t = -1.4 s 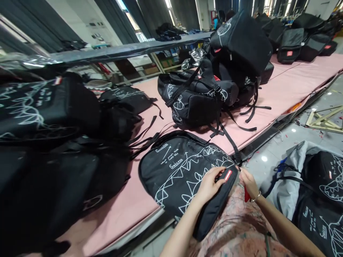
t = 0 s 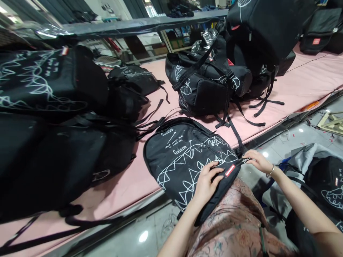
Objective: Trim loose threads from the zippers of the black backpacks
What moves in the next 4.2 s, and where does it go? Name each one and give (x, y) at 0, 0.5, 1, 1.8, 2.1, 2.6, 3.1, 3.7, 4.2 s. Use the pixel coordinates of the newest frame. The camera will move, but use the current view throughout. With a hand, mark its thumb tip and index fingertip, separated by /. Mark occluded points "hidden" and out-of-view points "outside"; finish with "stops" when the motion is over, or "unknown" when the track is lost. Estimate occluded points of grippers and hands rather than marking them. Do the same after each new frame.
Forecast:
black backpack with white scribble print: (190, 166) (190, 163) (189, 162) (184, 167) (179, 158) (180, 166) (184, 166) (184, 169) (187, 170)
small black thread snips: (246, 160) (241, 159) (242, 159) (231, 169) (231, 170) (233, 172) (239, 188) (241, 178) (238, 174)
left hand: (220, 175)/(223, 169) (223, 178)/(226, 177) (222, 178)/(225, 177) (220, 179)/(223, 179) (220, 178)/(222, 177) (220, 179)/(222, 178) (220, 179)/(222, 179) (226, 188)/(228, 190) (209, 204)/(208, 180)
right hand: (246, 162)/(242, 159) (242, 161)/(237, 160) (243, 161)/(238, 160) (233, 169)/(230, 167) (233, 170)/(231, 168) (235, 172)/(234, 171) (236, 189)/(235, 185) (237, 178)/(238, 176) (236, 176)/(234, 173)

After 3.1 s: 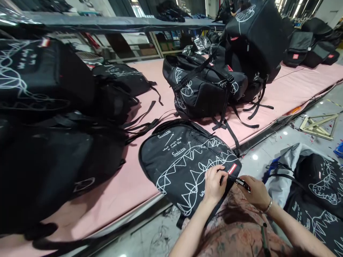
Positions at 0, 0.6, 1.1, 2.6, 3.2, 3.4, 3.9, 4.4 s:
black backpack with white scribble print: (189, 166) (191, 168) (191, 170) (184, 171) stops
small black thread snips: (242, 183) (244, 174) (240, 171) (235, 168) (229, 174) stops
left hand: (225, 176)/(227, 176) (232, 184)/(234, 185) (214, 202)/(213, 178) (208, 207)/(209, 184) (208, 207)/(209, 185) (208, 207)/(209, 185) (209, 206)/(209, 185) (207, 210)/(209, 186)
right hand: (240, 185)/(239, 181) (241, 174)/(240, 173) (239, 172)/(236, 170) (232, 174)/(234, 173) (224, 180)/(227, 179) stops

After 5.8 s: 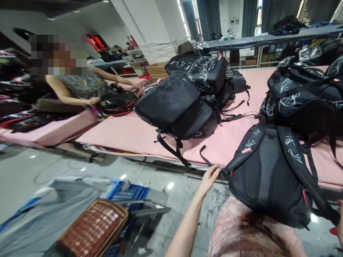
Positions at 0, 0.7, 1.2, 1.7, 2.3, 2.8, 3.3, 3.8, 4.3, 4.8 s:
black backpack with white scribble print: (271, 173) (278, 172) (279, 172) (280, 172) (280, 173) (280, 172) (281, 174) stops
small black thread snips: (300, 182) (254, 176) (254, 174) (249, 183) (248, 182) (262, 178) (250, 156) (241, 155) (244, 168) (251, 168)
left hand: (220, 171)/(222, 167) (246, 185)/(243, 173) (240, 177)/(242, 180) (241, 178)/(241, 180) (238, 176)/(238, 178) (223, 171)/(232, 178) (244, 181)/(232, 166) (236, 171)/(235, 166) (233, 172)/(235, 172) (234, 173)/(236, 174)
right hand: (338, 203)/(338, 197) (248, 175)/(250, 182) (251, 174)/(250, 176) (255, 187)/(253, 180) (252, 184)/(250, 181) (257, 178)/(256, 176) (244, 160)/(247, 162) (242, 159)/(243, 159) (249, 170)/(246, 168) (250, 170)/(249, 167)

